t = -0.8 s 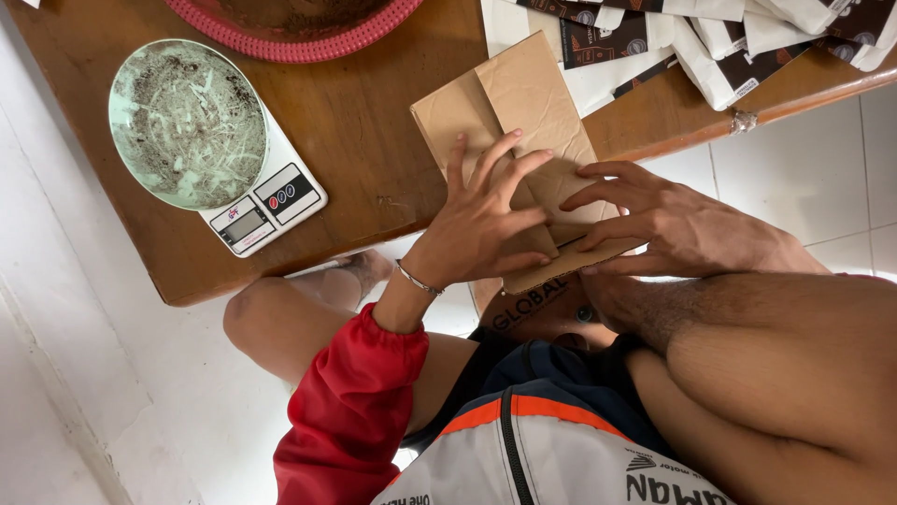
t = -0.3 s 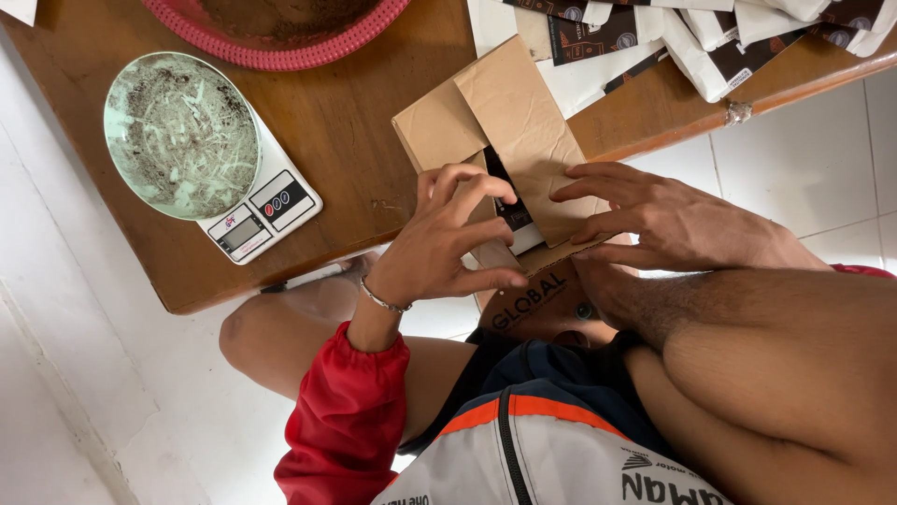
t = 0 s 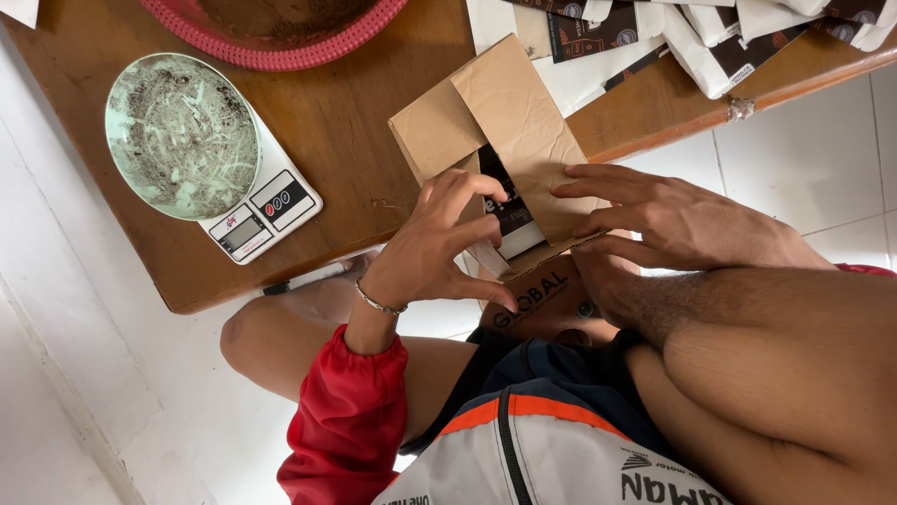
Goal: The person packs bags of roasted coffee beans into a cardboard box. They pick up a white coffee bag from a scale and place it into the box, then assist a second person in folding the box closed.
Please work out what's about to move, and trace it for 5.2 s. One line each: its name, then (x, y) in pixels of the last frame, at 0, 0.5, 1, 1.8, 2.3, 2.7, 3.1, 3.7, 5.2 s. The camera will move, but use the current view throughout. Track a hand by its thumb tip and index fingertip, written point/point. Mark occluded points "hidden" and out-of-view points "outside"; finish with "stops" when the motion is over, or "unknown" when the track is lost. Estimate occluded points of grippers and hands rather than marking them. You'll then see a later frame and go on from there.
brown cardboard box: (502, 157) (501, 157) (500, 160) (504, 157) (505, 157) (505, 160) (504, 161) (502, 167) (475, 120)
left hand: (517, 309)/(486, 246) (535, 274)/(485, 259) (533, 289)/(476, 268) (533, 273)/(474, 267) (527, 290)/(484, 279) (529, 290)/(498, 270) (533, 277)/(509, 259) (537, 253)/(523, 191) (499, 157)/(439, 92)
right hand: (594, 245)/(566, 237) (598, 240)/(578, 236) (598, 243)/(579, 235) (604, 242)/(592, 227) (606, 240)/(598, 228) (595, 221)/(594, 197) (586, 206)/(592, 171) (574, 210)/(577, 160) (548, 231)/(523, 122)

